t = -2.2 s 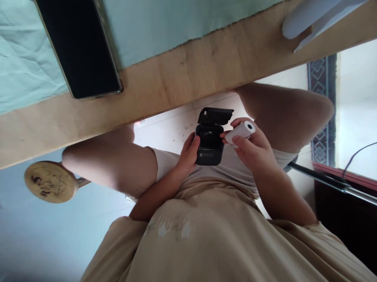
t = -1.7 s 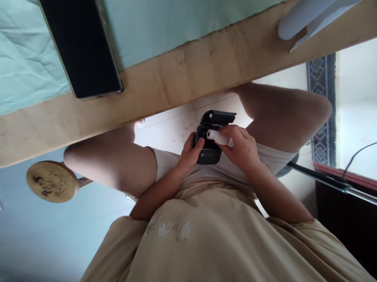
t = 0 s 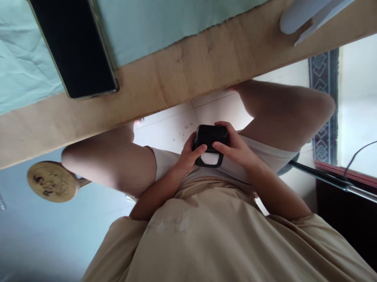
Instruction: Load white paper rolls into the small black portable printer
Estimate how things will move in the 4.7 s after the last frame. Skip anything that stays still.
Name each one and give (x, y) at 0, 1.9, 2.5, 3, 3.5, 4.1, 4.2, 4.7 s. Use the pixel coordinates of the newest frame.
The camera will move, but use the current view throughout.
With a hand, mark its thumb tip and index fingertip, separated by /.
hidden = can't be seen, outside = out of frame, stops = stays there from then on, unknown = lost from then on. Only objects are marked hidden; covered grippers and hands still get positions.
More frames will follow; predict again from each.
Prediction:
thick white paper roll: (210, 157) (231, 133) (227, 31) (225, 30) stops
thin white paper roll: (305, 13) (305, 13) (305, 13) (289, 78) (280, 113) (215, 134) (213, 134) (212, 141)
left hand: (206, 144)/(204, 134) (201, 133)/(201, 137) (201, 133)/(201, 135) (202, 133)/(201, 136) (199, 130)/(198, 137) (205, 136)/(203, 134) (205, 136)/(203, 134) (210, 148)/(204, 132)
right hand: (212, 144)/(213, 125) (227, 138)/(224, 128) (214, 63)/outside unknown

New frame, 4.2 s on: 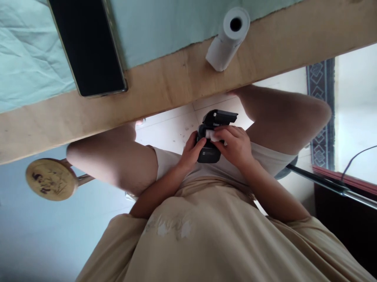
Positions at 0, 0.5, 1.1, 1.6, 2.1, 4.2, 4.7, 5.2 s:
thick white paper roll: (228, 38) (228, 38) (228, 38) (228, 38) (228, 38) (228, 38) (257, 66) (227, 134)
thin white paper roll: (214, 136) (212, 142) (213, 156) (209, 155) (210, 153) hidden hidden (299, 29)
left hand: (206, 137)/(204, 136) (211, 148)/(205, 133) (212, 147)/(206, 132) (196, 132)/(203, 133) (193, 131)/(202, 135) (203, 132)/(200, 135) stops
right hand: (213, 139)/(215, 138) (226, 141)/(224, 137) (216, 138)/(217, 124) (210, 145)/(216, 123) (215, 146)/(222, 127) (266, 33)/(257, 3) (243, 91)/(267, 27) (220, 139)/(222, 122)

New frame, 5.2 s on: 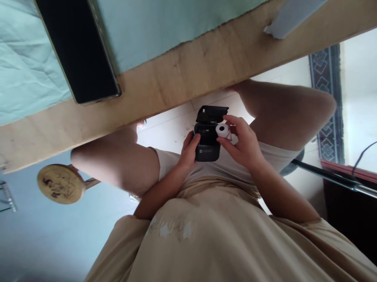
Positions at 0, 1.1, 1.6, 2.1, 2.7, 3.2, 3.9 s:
thick white paper roll: (226, 132) (211, 138) (214, 152) (209, 155) (210, 154) (213, 144) (216, 148)
left hand: (201, 131)/(200, 135) (211, 147)/(203, 133) (211, 151)/(204, 131) (206, 141)/(202, 134) (194, 132)/(200, 133) (205, 137)/(205, 135) (208, 138)/(206, 136)
right hand: (218, 137)/(220, 120) (209, 154)/(215, 153) (236, 119)/(237, 109) (207, 143)/(210, 126) (210, 151)/(211, 124) (227, 131)/(232, 130) (219, 148)/(215, 135)

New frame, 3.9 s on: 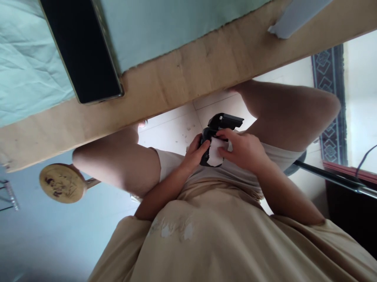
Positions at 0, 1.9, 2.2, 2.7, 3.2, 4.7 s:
thick white paper roll: (217, 149) (208, 25) stops
thin white paper roll: (298, 16) hidden (222, 137) (213, 141) (216, 145) (210, 154)
left hand: (209, 139)/(207, 137) (204, 132)/(204, 134) (207, 136)/(206, 135) (207, 140)/(205, 135) (213, 153)/(205, 131) (198, 135)/(203, 132)

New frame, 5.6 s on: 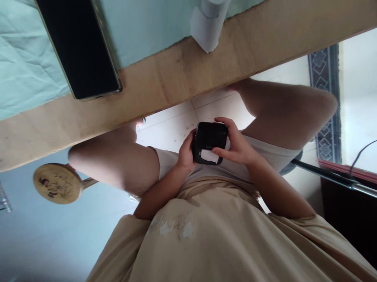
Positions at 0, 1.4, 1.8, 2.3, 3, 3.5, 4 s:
thick white paper roll: (210, 20) (210, 20) (210, 20) (210, 20) (208, 13) (256, 106) (217, 135)
thin white paper roll: (210, 156) (212, 147) (218, 143) (302, 65) (276, 6) stops
left hand: (193, 130)/(199, 130) (204, 135)/(203, 135) (203, 132)/(202, 137) (202, 131)/(201, 137) (201, 128)/(199, 134) (198, 129)/(198, 135) (207, 138)/(202, 133)
right hand: (212, 151)/(216, 120) (215, 142)/(212, 139) (222, 144)/(220, 131) (252, 101)/(259, 82) (199, 32)/outside (248, 108)/(247, 76) (217, 138)/(215, 132)

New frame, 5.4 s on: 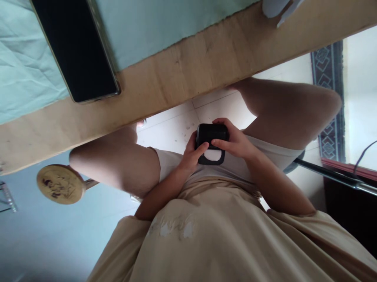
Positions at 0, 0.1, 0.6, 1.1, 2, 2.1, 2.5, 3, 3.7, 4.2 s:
thick white paper roll: (213, 154) (212, 155) (211, 154) (215, 143) (216, 142) (217, 142) (222, 148) (219, 146) (233, 21) (216, 21)
thin white paper roll: (277, 7) (277, 7) (277, 7) (277, 7) (277, 7) (277, 7) (277, 7) (277, 7) outside outside
left hand: (208, 141)/(204, 133) (206, 139)/(204, 133) (193, 131)/(198, 133) (208, 137)/(205, 135) (210, 139)/(205, 135) (210, 139)/(206, 135) (210, 137)/(208, 135) (206, 135)/(204, 135) (204, 132)/(200, 133) (203, 130)/(201, 133)
right hand: (210, 143)/(212, 124) (209, 143)/(211, 125) (212, 145)/(213, 118) (229, 126)/(231, 122) (218, 143)/(215, 133) (220, 144)/(216, 133) (224, 148)/(220, 135) (221, 149)/(217, 140) (218, 53)/outside outside/(217, 69)

